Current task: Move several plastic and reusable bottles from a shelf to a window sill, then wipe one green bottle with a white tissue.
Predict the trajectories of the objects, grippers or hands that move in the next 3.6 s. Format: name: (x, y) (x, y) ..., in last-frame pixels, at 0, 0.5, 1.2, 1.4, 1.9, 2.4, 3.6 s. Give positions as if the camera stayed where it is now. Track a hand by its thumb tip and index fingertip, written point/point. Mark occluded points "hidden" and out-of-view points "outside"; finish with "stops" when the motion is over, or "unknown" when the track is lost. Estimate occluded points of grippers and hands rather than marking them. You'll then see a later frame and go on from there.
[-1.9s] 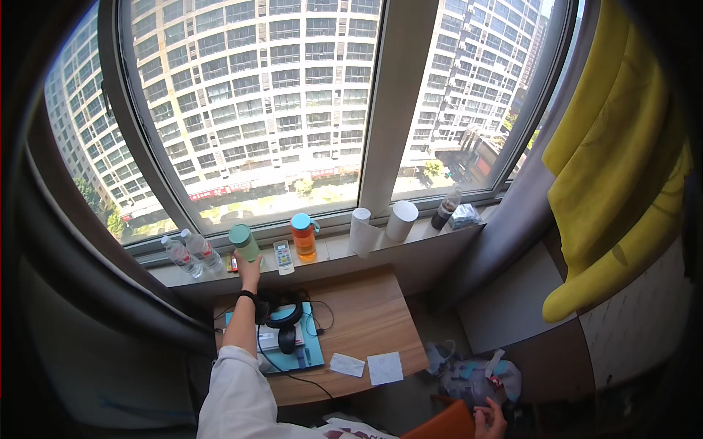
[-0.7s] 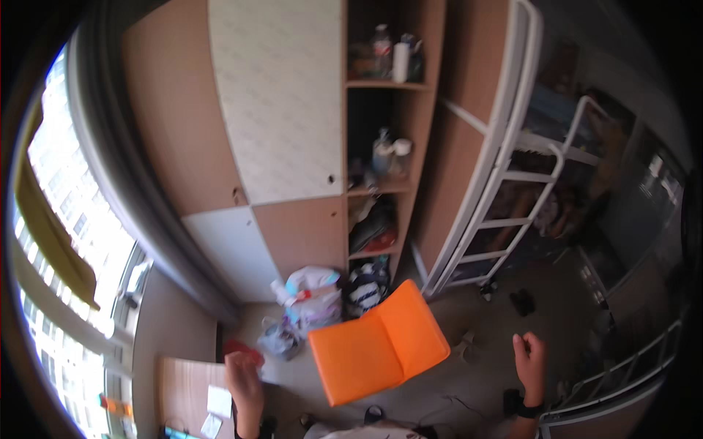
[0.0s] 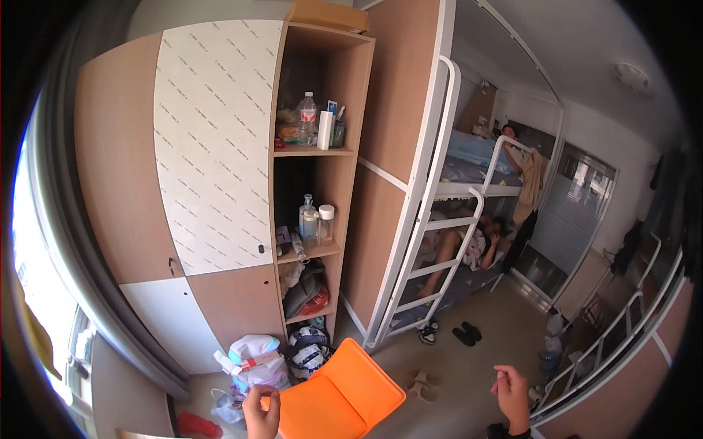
clear plastic water bottle with red label: (308, 119) (308, 119) (308, 119) (308, 119) (308, 119) (302, 117) (294, 203)
left hand: (282, 400)/(274, 389) (324, 380)/(324, 378) (390, 310)/(387, 309) (369, 237)/(361, 227) (302, 134)/(287, 126) (304, 128)/(287, 119) (307, 233)/(272, 213)
right hand: (501, 373)/(496, 373) (503, 357)/(505, 362) (501, 326)/(504, 334) (497, 322)/(499, 330) (466, 319)/(469, 326) (471, 324)/(471, 328) (457, 312)/(461, 318)

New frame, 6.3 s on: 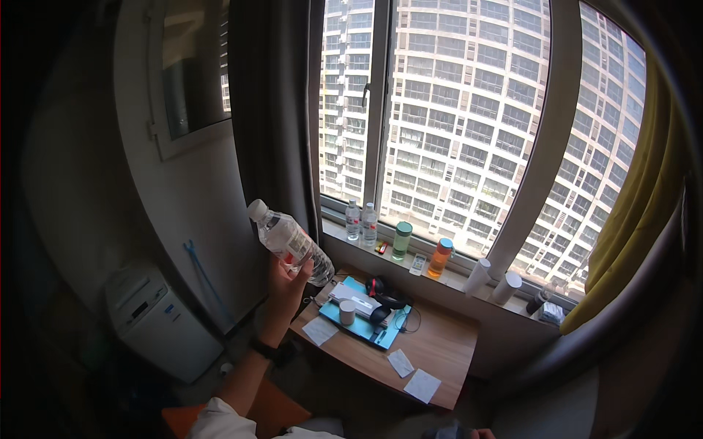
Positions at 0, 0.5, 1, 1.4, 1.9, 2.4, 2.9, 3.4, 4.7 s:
clear plastic water bottle with red label: (291, 244) (321, 195) (327, 209) (329, 218) (336, 221) (336, 215) stops
left hand: (310, 264)/(293, 238) (331, 208)/(320, 196) (337, 220)/(327, 212) (337, 229)/(327, 222) (341, 232)/(333, 225) (325, 238)/(326, 248) (398, 290)/(399, 293) outside unknown
right hand: (476, 433)/(473, 436) (492, 412)/(488, 419) (489, 393)/(485, 401) (485, 388)/(486, 396) (480, 377)/(479, 387) (477, 416)/(475, 424) outside unknown

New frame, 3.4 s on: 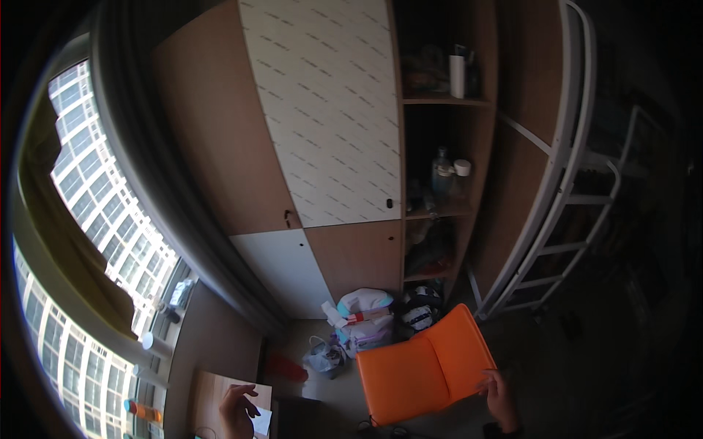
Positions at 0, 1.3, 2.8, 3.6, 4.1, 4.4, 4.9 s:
clear bottle with cream lid and strap: (443, 179) (443, 179) (443, 179) (439, 183) (476, 199) (480, 299) (482, 416)
left hand: (239, 396)/(250, 388) (454, 344)/(467, 338) (450, 139)/(435, 130) (441, 179)/(430, 167) (474, 207)/(458, 181) (492, 306)/(467, 285) (504, 414)/(478, 412)
right hand: (490, 378)/(482, 375) (616, 335)/(613, 336) (598, 276)/(600, 284) (609, 307)/(609, 313) (593, 291)/(595, 298) (558, 289)/(561, 295) (528, 358)/(523, 354)

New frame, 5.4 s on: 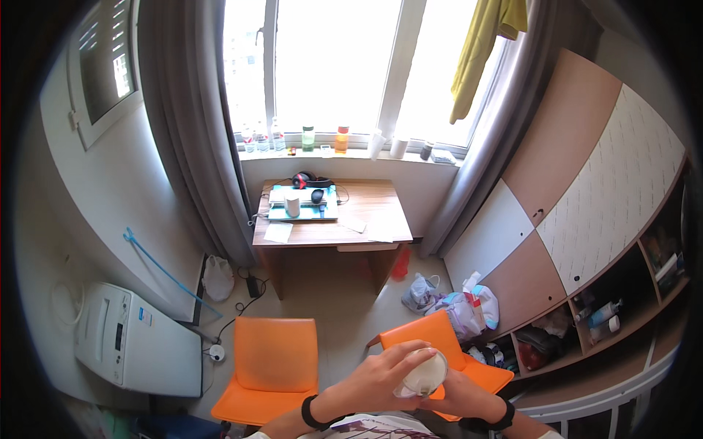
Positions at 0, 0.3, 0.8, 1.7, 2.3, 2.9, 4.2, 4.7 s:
clear bottle with cream lid and strap: (421, 374) (406, 355) (449, 304) (370, 146) (361, 140) (357, 140) hidden hidden
left hand: (422, 400)/(437, 351) (406, 385)/(397, 325) (441, 330)/(436, 294) (376, 147)/(363, 139) (366, 146)/(356, 140) (361, 147)/(349, 141) (490, 321)/(489, 326) (513, 321)/(512, 325)
right hand: (417, 405)/(418, 370) (396, 393)/(395, 360) (442, 329)/(443, 295) (495, 274)/(495, 273) (477, 231)/(481, 235) (469, 228)/(473, 232) outside outside

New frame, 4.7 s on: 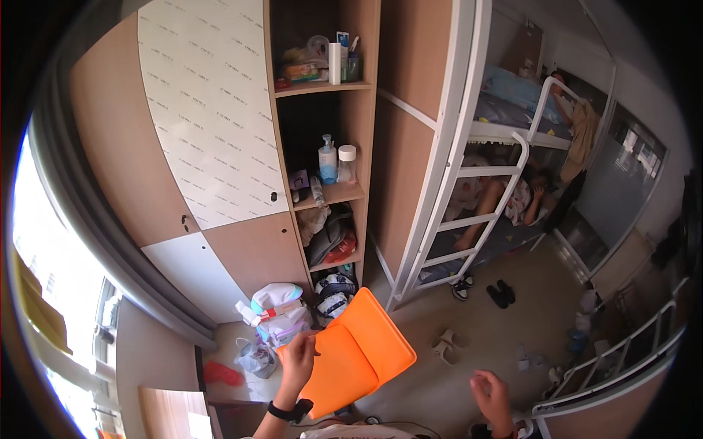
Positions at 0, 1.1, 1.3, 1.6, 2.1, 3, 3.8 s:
clear bottle with wide white cap: (347, 164) (347, 164) (347, 164) (347, 164) (347, 166) (369, 266) (319, 411)
left hand: (312, 338)/(316, 336) (345, 208)/(344, 208) (372, 177)/(369, 177) (365, 151)/(358, 140) (351, 161)/(341, 145) (375, 269)/(354, 246) (342, 410)/(302, 406)
right hand: (473, 384)/(476, 375) (513, 288)/(512, 286) (512, 275)/(510, 273) (507, 272)/(505, 272) (536, 296)/(537, 294) (466, 277)/(463, 276) (436, 318)/(431, 314)

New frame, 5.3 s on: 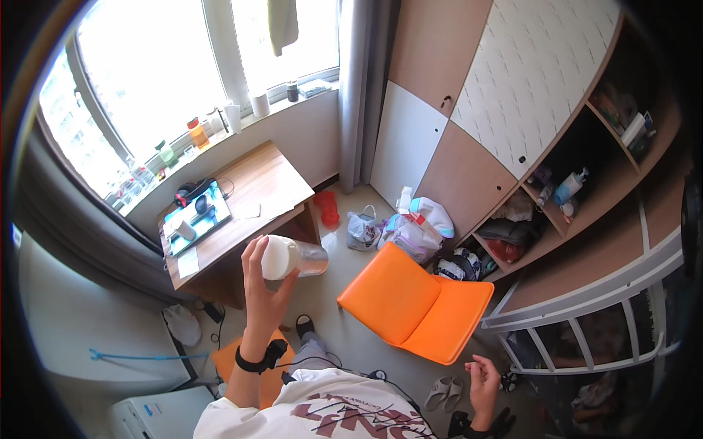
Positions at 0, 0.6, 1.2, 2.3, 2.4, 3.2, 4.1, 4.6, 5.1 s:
clear bottle with wide white cap: (292, 259) (218, 223) (203, 220) (247, 103) (245, 101) (244, 108) stops
left hand: (292, 273)/(267, 239) (213, 229)/(193, 206) (201, 221)/(180, 204) (249, 91)/(234, 80) (248, 90)/(234, 78) (250, 107)/(242, 95) (244, 89)/(238, 84) (242, 165)/(245, 169) (202, 246)/(207, 255)
right hand: (474, 365)/(473, 358) (420, 213)/(442, 192) (394, 148)/(402, 140) (443, 186)/(443, 187) (443, 186)/(443, 187) (379, 154)/(387, 164) (390, 171)/(398, 177) (404, 187)/(412, 198) (363, 197)/(372, 203)

